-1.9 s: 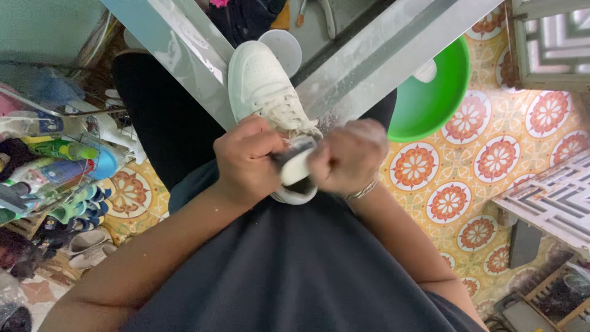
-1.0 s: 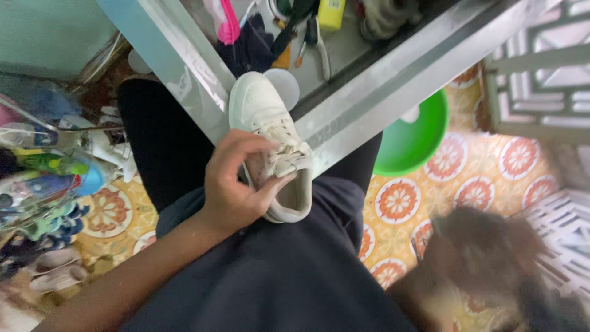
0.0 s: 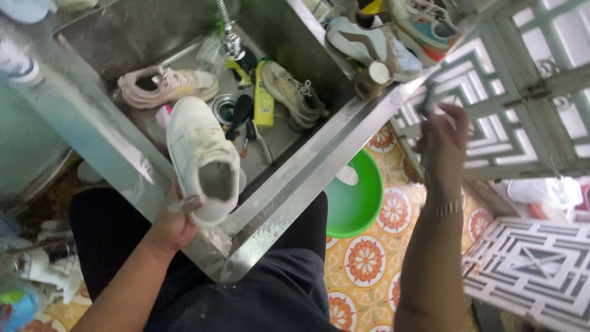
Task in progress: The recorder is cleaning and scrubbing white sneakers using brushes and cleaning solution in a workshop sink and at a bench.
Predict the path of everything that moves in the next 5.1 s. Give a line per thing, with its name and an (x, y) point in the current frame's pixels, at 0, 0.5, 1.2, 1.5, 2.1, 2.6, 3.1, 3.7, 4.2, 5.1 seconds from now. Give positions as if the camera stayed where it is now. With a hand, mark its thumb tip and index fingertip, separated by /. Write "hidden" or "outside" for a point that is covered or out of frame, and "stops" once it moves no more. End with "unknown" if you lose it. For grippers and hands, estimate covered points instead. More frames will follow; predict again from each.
white sneaker: (203, 157) (207, 82) (216, 105) (251, 131) (264, 141) stops
orange-handled white brush: (430, 100) (387, 76) (397, 77) (311, 172) (280, 188) (288, 179) (285, 192) (281, 184) (289, 192) (275, 186)
left hand: (204, 202)/(198, 159) (230, 136)/(200, 96) (203, 128)/(206, 113) (236, 142)/(245, 131) (251, 148)/(258, 139) (255, 151)/(262, 143) (250, 147)/(261, 143) stops
right hand: (429, 122)/(440, 107) (397, 79)/(400, 81) (409, 84)/(405, 84) (318, 178)/(319, 172) (280, 192)/(283, 188) (281, 185)/(288, 179) (280, 194)/(282, 187) (277, 188)/(278, 183) (283, 191)/(284, 188) (270, 189)/(273, 183)

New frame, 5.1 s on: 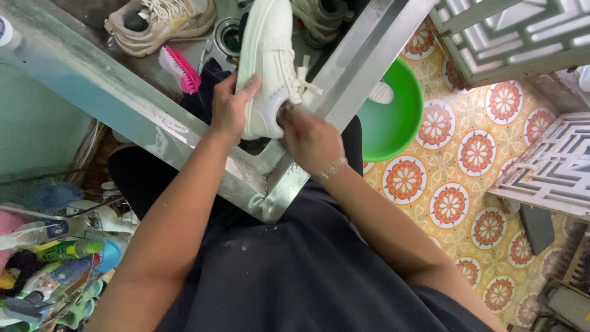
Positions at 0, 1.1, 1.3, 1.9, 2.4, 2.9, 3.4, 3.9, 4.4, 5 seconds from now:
white sneaker: (269, 69) (279, 74) (281, 72) (279, 70) (281, 74) (296, 75) (282, 79) (283, 78) stops
orange-handled white brush: (291, 120) (315, 126) (305, 129) (307, 136) (310, 143) (301, 137) (316, 114) (320, 116) (320, 120) (314, 111)
left hand: (255, 76)/(265, 74) (261, 84)/(273, 81) (266, 87)/(273, 77) (268, 85)/(266, 63) (268, 86)/(269, 70) (277, 96)/(276, 69) (269, 86)/(277, 82) (268, 87)/(275, 81) (267, 82)/(275, 81) (266, 80)/(275, 80)
right hand: (286, 124)/(288, 116) (304, 126)/(307, 114) (296, 131)/(301, 123) (306, 130)/(311, 136) (302, 150)/(305, 146) (291, 144)/(293, 136) (300, 126)/(304, 120) (306, 127)/(308, 119) (303, 121)/(310, 113) (299, 120)/(308, 111)

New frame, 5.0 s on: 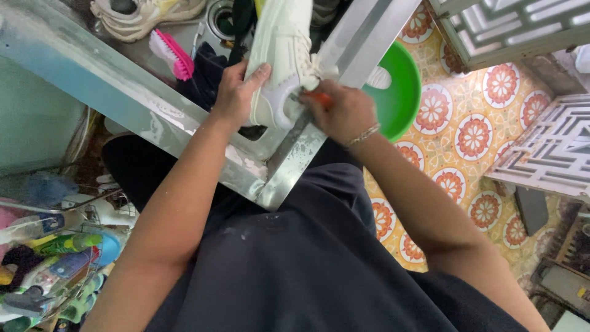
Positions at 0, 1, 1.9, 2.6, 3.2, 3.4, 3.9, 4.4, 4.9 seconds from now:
white sneaker: (281, 59) (285, 59) (284, 56) (283, 55) (293, 64) (296, 65) (290, 62) stops
orange-handled white brush: (315, 98) (300, 124) (307, 105) (301, 116) (296, 133) (313, 131) (299, 129) (315, 105) (314, 105)
left hand: (266, 65)/(275, 65) (266, 66)/(273, 66) (267, 70)/(271, 59) (264, 67)/(272, 59) (271, 77)/(276, 64) (273, 78)/(279, 73) (270, 70)/(275, 74) (267, 68)/(275, 70) (267, 75)/(271, 79)
right hand: (300, 107)/(309, 98) (294, 122)/(300, 114) (313, 96)/(300, 112) (304, 112)/(298, 124) (298, 135)/(297, 134) (306, 130)/(305, 125) (296, 125)/(297, 116) (301, 118)/(302, 111) (308, 114)/(315, 105)

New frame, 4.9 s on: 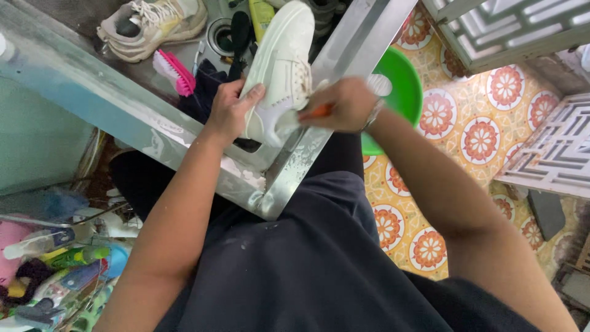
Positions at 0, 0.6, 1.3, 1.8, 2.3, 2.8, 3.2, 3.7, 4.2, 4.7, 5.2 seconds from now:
white sneaker: (281, 74) (280, 71) (271, 64) (276, 69) (280, 70) (274, 66) (278, 67) (286, 63) (117, 21) (133, 9) (137, 2)
orange-handled white brush: (309, 114) (317, 112) (302, 124) (295, 128) (297, 122) (290, 120) (295, 129) (292, 130) (231, 24) (206, 35) (185, 44)
black long-handled brush: (239, 41) (239, 41) (239, 41) (239, 41) (239, 41) (239, 41) (239, 41) (239, 41) (239, 41) (241, 16) outside
left hand: (261, 87)/(266, 90) (262, 88)/(268, 82) (258, 83)/(251, 49) (262, 86)/(254, 50) (262, 81)/(257, 52) (255, 78)/(254, 52) (259, 80)/(260, 58) (262, 83)/(265, 64) (84, 43)/(100, 13) (113, 53)/(130, 31) (109, 35)/(131, 10)
right hand: (303, 123)/(310, 113) (300, 123)/(306, 113) (295, 127)/(299, 119) (302, 130)/(306, 135) (292, 129)/(294, 133) (294, 112)/(290, 126) (299, 130)/(297, 137) (308, 138)/(306, 136) (251, 49)/(254, 30) (213, 58)/(226, 52) outside

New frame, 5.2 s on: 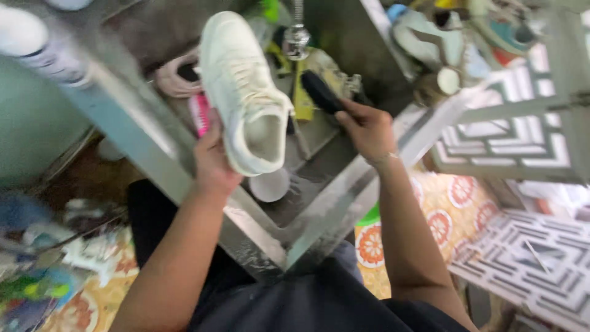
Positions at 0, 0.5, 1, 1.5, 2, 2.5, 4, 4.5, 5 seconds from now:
white sneaker: (243, 94) (284, 136) (284, 145) (300, 142) (296, 131) (307, 135) (308, 138) (283, 116) (249, 115)
orange-handled white brush: (265, 130) (240, 129) stops
black long-handled brush: (326, 96) (473, 103) (480, 104) (364, 212) (325, 195) (343, 208) (337, 178) (302, 182) (293, 204)
left hand: (210, 113)/(234, 97) (256, 137)/(279, 124) (255, 143)/(280, 129) (272, 141)/(300, 131) (264, 139)/(290, 126) (278, 136)/(291, 127) (277, 139)/(297, 137) (256, 124)/(279, 117) (212, 124)/(240, 104)
right hand: (341, 115)/(344, 102) (478, 118)/(484, 109) (491, 120)/(490, 112) (388, 234)/(381, 217) (340, 202)/(337, 197) (330, 193)/(330, 191) (334, 173)/(334, 172) (316, 201)/(314, 192) (313, 212)/(305, 199)

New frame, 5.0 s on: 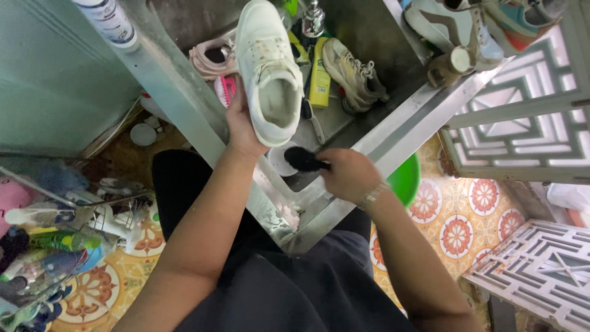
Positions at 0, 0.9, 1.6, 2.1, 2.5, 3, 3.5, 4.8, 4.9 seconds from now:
white sneaker: (269, 74) (274, 78) (308, 88) (323, 101) (305, 88) (299, 88) (324, 107) (319, 94) (314, 94)
black long-handled brush: (306, 160) (351, 140) (323, 144) (340, 137) (342, 149) (326, 139) (347, 151) (334, 149) (330, 145)
left hand: (236, 80)/(262, 64) (240, 78)/(271, 65) (283, 88)/(311, 86) (296, 98)/(317, 97) (283, 89)/(311, 86) (276, 87)/(300, 79) (301, 95)/(324, 96) (302, 92)/(322, 99) (289, 88)/(315, 90)
right hand: (325, 172)/(318, 160) (375, 171)/(375, 151) (325, 155)/(326, 144) (335, 128)/(336, 126) (332, 149)/(342, 123) (333, 160)/(335, 151) (338, 146)/(342, 141) (333, 165)/(334, 156) (335, 169)/(334, 160)

